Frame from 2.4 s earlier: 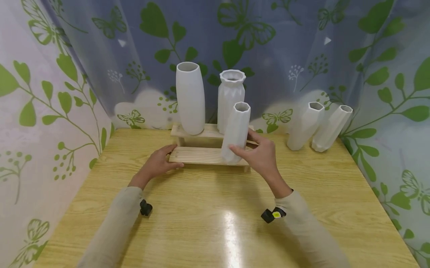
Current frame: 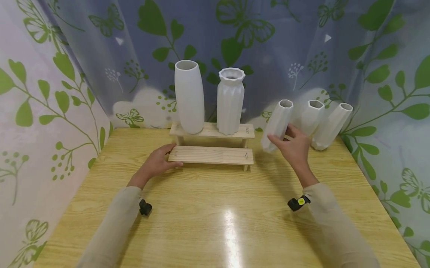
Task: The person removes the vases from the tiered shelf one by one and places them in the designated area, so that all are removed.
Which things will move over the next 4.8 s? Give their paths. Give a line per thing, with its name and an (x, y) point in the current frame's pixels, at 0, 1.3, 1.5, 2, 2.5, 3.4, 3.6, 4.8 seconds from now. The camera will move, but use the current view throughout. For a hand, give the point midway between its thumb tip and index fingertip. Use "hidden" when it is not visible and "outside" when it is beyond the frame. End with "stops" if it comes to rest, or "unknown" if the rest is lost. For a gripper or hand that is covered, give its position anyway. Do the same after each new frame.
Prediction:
right hand: (271, 129) (265, 125) (265, 125) (266, 125) (266, 126) (269, 128) (271, 129) (265, 118)

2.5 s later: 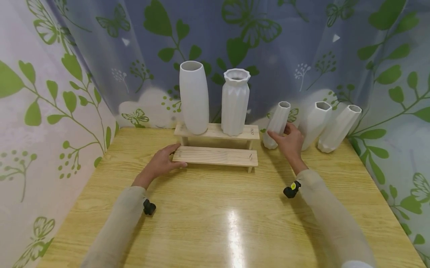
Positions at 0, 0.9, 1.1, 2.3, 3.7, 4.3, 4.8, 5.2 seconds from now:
right hand: (271, 127) (274, 129) (277, 131) (270, 119) (241, 107) (236, 107) stops

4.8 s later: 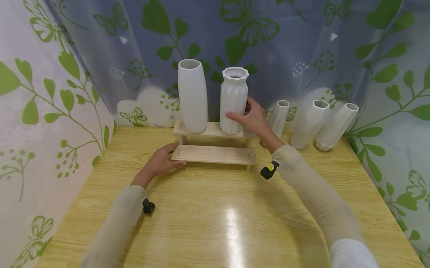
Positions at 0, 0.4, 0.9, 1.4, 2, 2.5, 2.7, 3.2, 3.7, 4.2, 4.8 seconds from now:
fluted white vase with ruffled rim: (234, 101) (233, 102) (234, 102) (236, 102) (242, 105) (251, 106) (256, 108) (267, 112) (279, 117) (290, 122) (304, 128)
right hand: (233, 107) (233, 107) (233, 107) (234, 108) (240, 111) (248, 113) (252, 114) (261, 119) (272, 124) (282, 128) (294, 133)

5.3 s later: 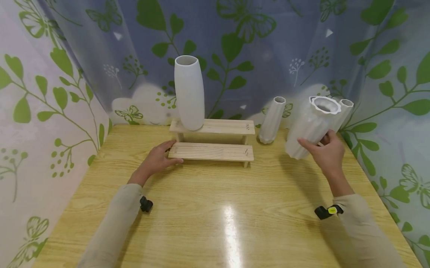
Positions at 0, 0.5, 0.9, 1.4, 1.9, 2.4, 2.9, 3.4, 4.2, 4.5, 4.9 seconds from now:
fluted white vase with ruffled rim: (312, 129) (322, 134) (328, 136) (332, 138) stops
right hand: (302, 134) (312, 137) (318, 140) (320, 142) (320, 142) (321, 143) (322, 143) (326, 143) (338, 141) (337, 139) (326, 135)

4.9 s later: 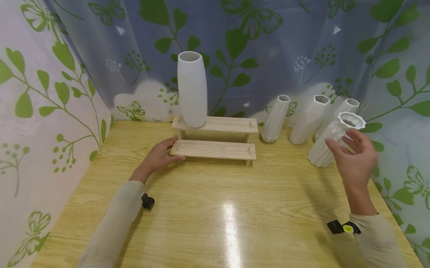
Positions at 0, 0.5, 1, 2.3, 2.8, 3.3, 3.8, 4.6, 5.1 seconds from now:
right hand: (331, 135) (310, 126) (290, 118) (241, 111) (227, 109) (220, 104) (210, 99) (196, 100) (196, 99)

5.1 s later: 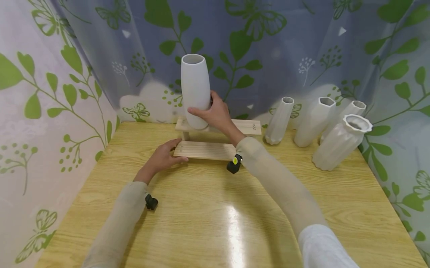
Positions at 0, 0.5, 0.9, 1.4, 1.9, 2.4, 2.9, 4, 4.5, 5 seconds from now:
tall smooth white vase: (196, 92) (196, 91) (202, 90) (212, 88) (218, 92) (232, 94) (247, 99) (277, 108) (291, 115) (297, 124)
right hand: (199, 101) (199, 101) (203, 100) (212, 99) (218, 104) (230, 107) (244, 111) (269, 119) (281, 126) (287, 132)

